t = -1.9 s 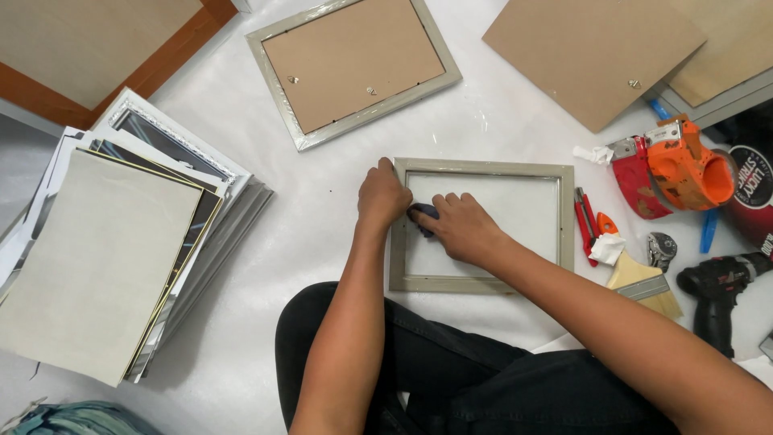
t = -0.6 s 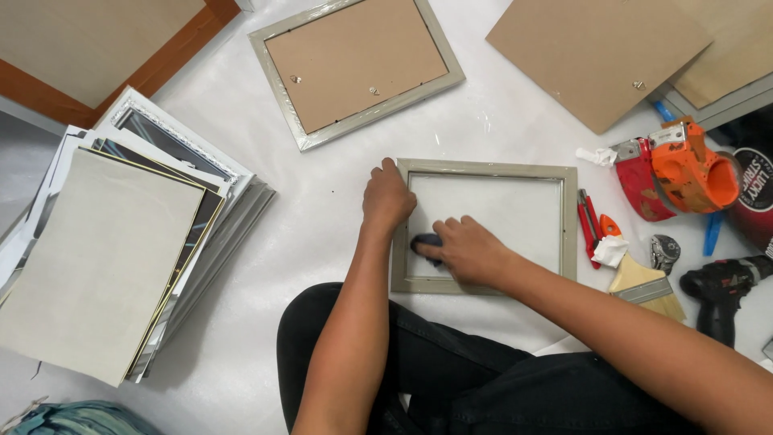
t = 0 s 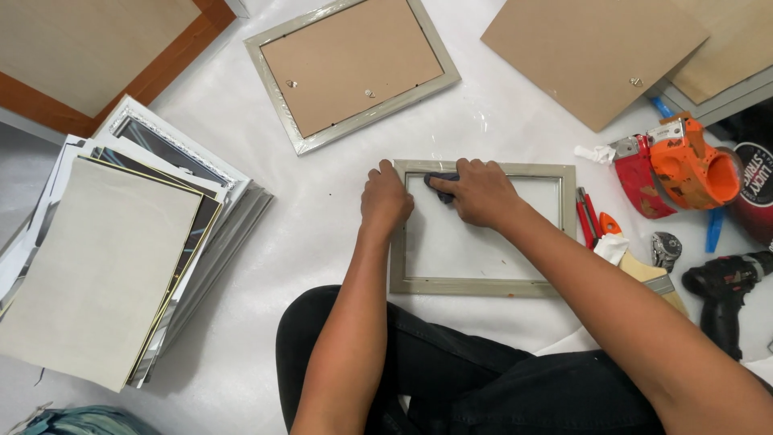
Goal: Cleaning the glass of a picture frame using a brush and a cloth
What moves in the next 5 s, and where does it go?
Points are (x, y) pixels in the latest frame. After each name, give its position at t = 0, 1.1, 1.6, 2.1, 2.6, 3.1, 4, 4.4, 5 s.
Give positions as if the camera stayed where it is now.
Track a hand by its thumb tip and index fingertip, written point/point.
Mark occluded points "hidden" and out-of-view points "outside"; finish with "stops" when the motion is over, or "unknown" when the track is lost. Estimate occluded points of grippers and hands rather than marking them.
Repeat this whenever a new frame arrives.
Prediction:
dark blue cloth: (442, 184) (458, 253) (469, 187) (469, 239) (466, 214) (476, 199) (527, 232) (496, 211) (497, 205)
left hand: (405, 200)/(389, 177) (405, 198)/(388, 175) (405, 198)/(388, 175) (404, 198)/(387, 175) (405, 198)/(388, 175) (405, 198)/(389, 175) (469, 195)/(456, 185) (514, 220)/(491, 180) (504, 220)/(489, 175)
right hand: (457, 200)/(432, 185) (477, 265)/(446, 252) (483, 202)/(459, 190) (484, 249)/(457, 230) (479, 227)/(455, 212) (491, 212)/(468, 202) (518, 237)/(509, 199) (506, 251)/(508, 186) (517, 250)/(504, 185)

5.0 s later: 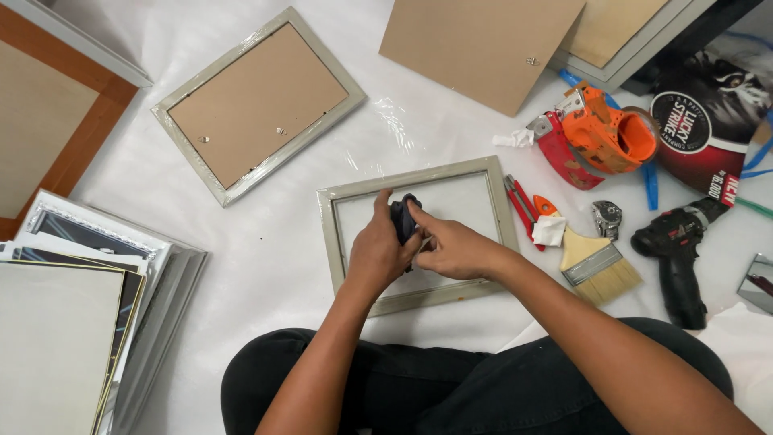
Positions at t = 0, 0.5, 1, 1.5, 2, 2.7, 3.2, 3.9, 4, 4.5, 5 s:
dark blue cloth: (405, 221) (404, 237) (397, 191) (407, 272) (394, 188) (420, 270) (413, 186) (435, 242) (434, 217) (443, 213) (455, 261)
left hand: (413, 234)/(392, 194) (411, 238)/(414, 221) (401, 201)/(399, 194) (406, 280)/(409, 271) (394, 194)/(394, 189) (417, 275)/(420, 267) (411, 191)/(411, 184) (433, 249)/(437, 240) (432, 223)/(434, 216) (439, 220)/(442, 213) (454, 263)/(453, 258)
right hand: (429, 260)/(409, 200) (455, 214)/(432, 183) (479, 201)/(458, 165) (496, 188)/(479, 159) (492, 189)/(481, 160) (502, 177)/(491, 152) (502, 175)/(491, 151) (503, 175)/(493, 148) stops

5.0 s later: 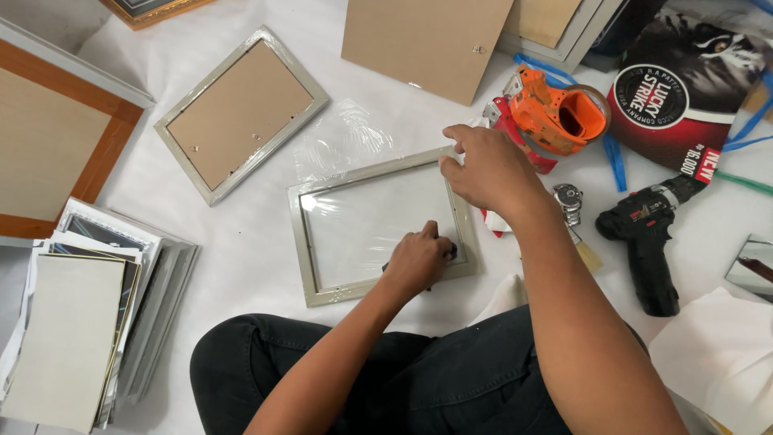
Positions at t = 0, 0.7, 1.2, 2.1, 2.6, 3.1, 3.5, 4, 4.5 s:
dark blue cloth: (446, 253) (430, 200) (448, 228) (415, 187) (426, 266) (400, 191) (412, 238) (406, 230) (396, 218)
left hand: (444, 255)/(444, 251) (437, 185)/(432, 185) (450, 234)/(448, 228) (417, 185)/(413, 182) (425, 269)/(424, 263) (401, 194)/(399, 190) (412, 244)/(409, 238) (405, 231)/(403, 228) (395, 223)/(392, 218)
right hand: (450, 161)/(450, 136) (450, 161)/(448, 137) (447, 169)/(444, 144) (443, 171)/(441, 148) (442, 172)/(438, 151) (441, 176)/(437, 153) (439, 178)/(437, 156) (435, 189)/(434, 165) (432, 193)/(432, 169)

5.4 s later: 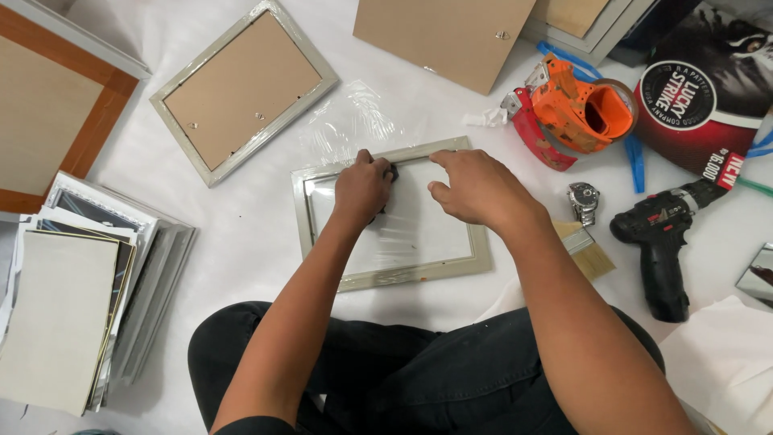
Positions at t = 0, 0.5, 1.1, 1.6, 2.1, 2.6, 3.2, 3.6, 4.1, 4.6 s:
dark blue cloth: (388, 176) (398, 262) (378, 177) (391, 264) (370, 183) (375, 261) (351, 188) (353, 252) (336, 217) (344, 241)
left hand: (387, 180)/(385, 175) (396, 265)/(396, 260) (378, 184)/(377, 179) (388, 266)/(389, 263) (368, 185)/(366, 180) (374, 264)/(374, 260) (351, 192)/(349, 188) (352, 255)/(352, 250) (332, 219)/(333, 215) (338, 244)/(341, 239)
right hand: (442, 188)/(443, 160) (441, 194)/(440, 165) (439, 195)/(439, 165) (439, 197)/(439, 168) (439, 198)/(438, 169) (436, 202)/(434, 175) (431, 203)/(431, 177) (429, 205)/(428, 182) stops

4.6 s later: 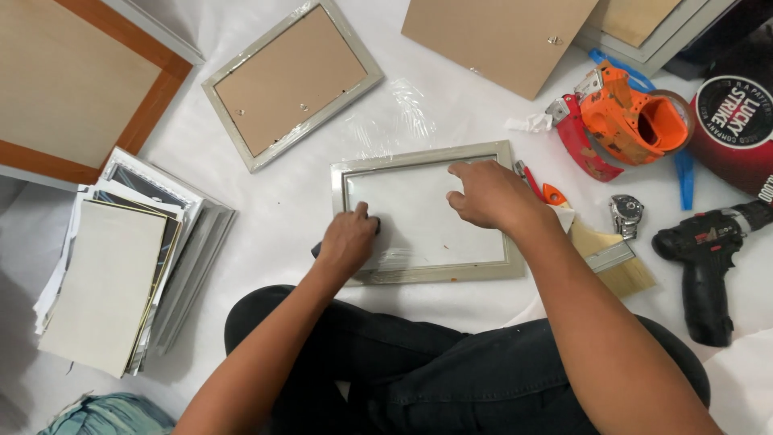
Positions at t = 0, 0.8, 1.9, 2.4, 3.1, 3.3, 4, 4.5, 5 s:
dark blue cloth: (370, 228) (412, 202) (435, 217) (430, 222) (399, 224) (386, 221) (378, 209) (367, 207) (374, 218)
left hand: (364, 230)/(367, 226) (408, 190)/(398, 189) (382, 189)/(383, 189) (399, 195)/(399, 196) (347, 204)/(342, 204) (343, 201)/(341, 201) (349, 209)/(338, 197) (342, 207)/(345, 203) (341, 205)/(346, 202)
right hand: (458, 197)/(459, 172) (412, 219)/(415, 194) (423, 187)/(415, 189) (412, 197)/(412, 190) (385, 209)/(386, 198) (372, 203)/(375, 193) (361, 195)/(370, 182) (353, 191)/(356, 182) (360, 208)/(361, 199)

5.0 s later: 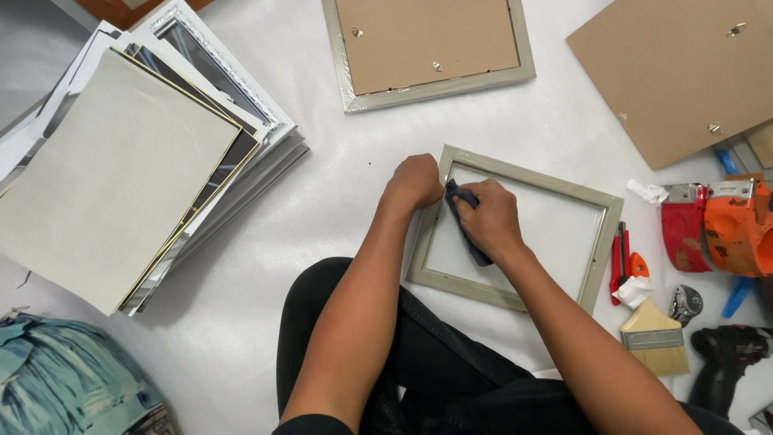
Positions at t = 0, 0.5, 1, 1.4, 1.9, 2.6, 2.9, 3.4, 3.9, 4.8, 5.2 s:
dark blue cloth: (466, 221) (443, 248) (443, 252) (432, 271) (470, 192) (467, 215) (466, 228) (489, 187) (479, 252) (520, 198) (505, 291)
left hand: (428, 188)/(428, 185) (427, 187)/(427, 183) (428, 187)/(428, 185) (429, 189)/(429, 183) (428, 194)/(428, 187) (444, 203)/(428, 182) (443, 202)/(429, 180) (445, 201)/(430, 179) stops
right hand: (456, 204)/(457, 194) (449, 262)/(436, 248) (450, 267)/(440, 255) (447, 274)/(437, 263) (479, 211)/(472, 200) (483, 230)/(475, 213) (481, 237)/(467, 222) (498, 203)/(490, 183) (493, 260)/(483, 242) (535, 214)/(523, 197) (526, 298)/(509, 280)

